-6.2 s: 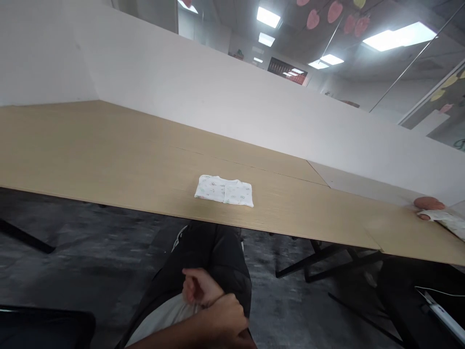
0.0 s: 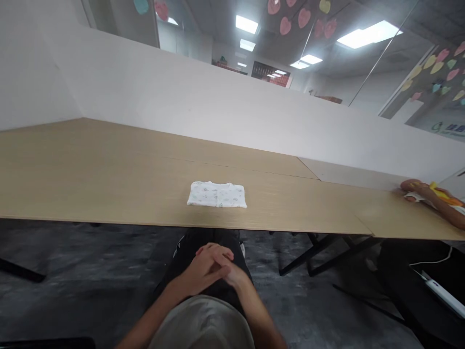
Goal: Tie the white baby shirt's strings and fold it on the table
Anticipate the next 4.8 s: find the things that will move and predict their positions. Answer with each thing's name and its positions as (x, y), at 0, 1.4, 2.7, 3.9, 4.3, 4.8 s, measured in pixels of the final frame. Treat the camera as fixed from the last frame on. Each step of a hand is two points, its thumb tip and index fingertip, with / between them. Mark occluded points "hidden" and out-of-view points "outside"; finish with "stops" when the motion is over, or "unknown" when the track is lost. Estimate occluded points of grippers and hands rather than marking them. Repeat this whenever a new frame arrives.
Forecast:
white patterned baby shirt: (217, 195) (222, 162) (215, 204) stops
left hand: (225, 265)/(224, 258) (180, 119)/(180, 115) (174, 178)/(177, 176) (215, 187)/(218, 183) (217, 185)/(218, 183) (215, 182)/(217, 179)
right hand: (192, 265)/(184, 264) (267, 136)/(269, 137) (268, 185)/(263, 179) (221, 187)/(219, 188) (220, 186)/(217, 187) (217, 185)/(218, 186)

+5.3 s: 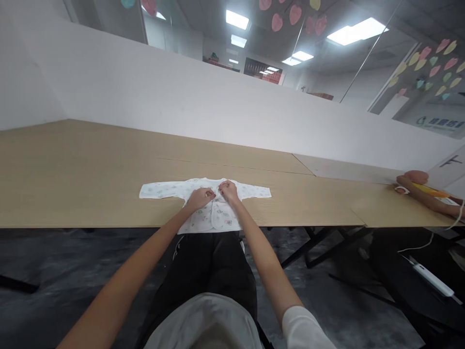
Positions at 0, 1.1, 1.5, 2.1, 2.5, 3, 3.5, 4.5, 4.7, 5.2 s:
left hand: (214, 194)/(214, 196) (215, 194)/(216, 195) (214, 193)/(215, 195) (214, 207)/(214, 210) (213, 206)/(211, 211) (216, 205)/(214, 209) (209, 203)/(209, 206) (207, 197)/(208, 200) (210, 185)/(212, 186) (214, 186)/(215, 186)

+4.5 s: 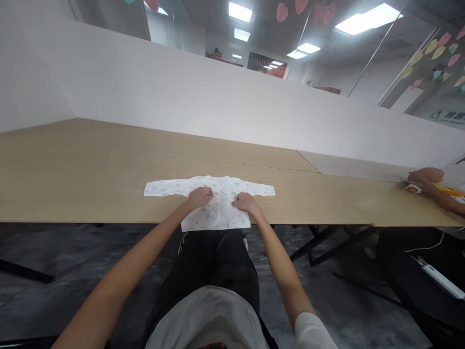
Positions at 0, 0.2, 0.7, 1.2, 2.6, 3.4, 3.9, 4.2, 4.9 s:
left hand: (210, 195)/(212, 198) (214, 184)/(216, 184) (217, 184)/(219, 184) stops
right hand: (234, 205)/(235, 206) (226, 196)/(227, 190) (224, 187)/(222, 187) (222, 184)/(219, 186) (222, 183)/(220, 185) (220, 186)/(217, 185) (220, 193)/(220, 184) (222, 192)/(221, 184) (221, 194)/(218, 187)

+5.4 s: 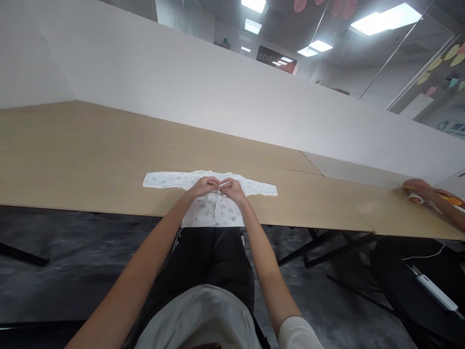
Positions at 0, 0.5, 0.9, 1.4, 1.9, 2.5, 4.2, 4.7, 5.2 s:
white patterned baby shirt: (215, 200) (215, 199) (216, 200) (216, 199) (215, 199) (217, 198) (216, 199) (218, 192) (221, 173)
left hand: (220, 187)/(221, 186) (219, 188)/(219, 185) (218, 188)/(219, 187) (217, 189)/(220, 189) (213, 194)/(215, 196) (219, 202)/(220, 203) (199, 185)/(199, 178) (192, 166)/(188, 165) (184, 173)/(178, 172)
right hand: (221, 190)/(221, 184) (222, 190)/(223, 186) (223, 190)/(225, 185) (224, 190)/(226, 184) (221, 195)/(221, 197) (226, 202)/(229, 206) (236, 182)/(236, 181) (247, 173)/(251, 175) (259, 179)/(261, 179)

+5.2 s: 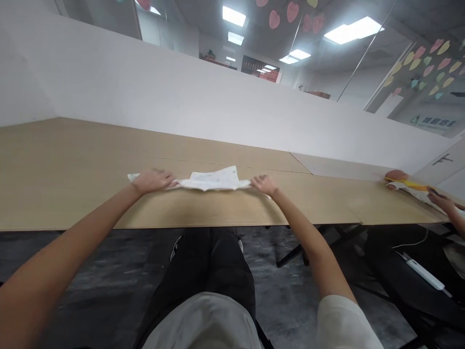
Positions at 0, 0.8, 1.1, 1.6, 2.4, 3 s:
white patterned baby shirt: (214, 179) (214, 197) stops
left hand: (177, 182)/(170, 182) (141, 204)/(149, 199) (137, 201)/(147, 196) (149, 199)/(143, 195) (148, 199)/(143, 194) (148, 199)/(140, 197)
right hand: (251, 182)/(253, 182) (279, 208)/(272, 205) (277, 204)/(276, 203) (278, 202)/(279, 198) (209, 198)/(205, 195) (188, 266)/(184, 268)

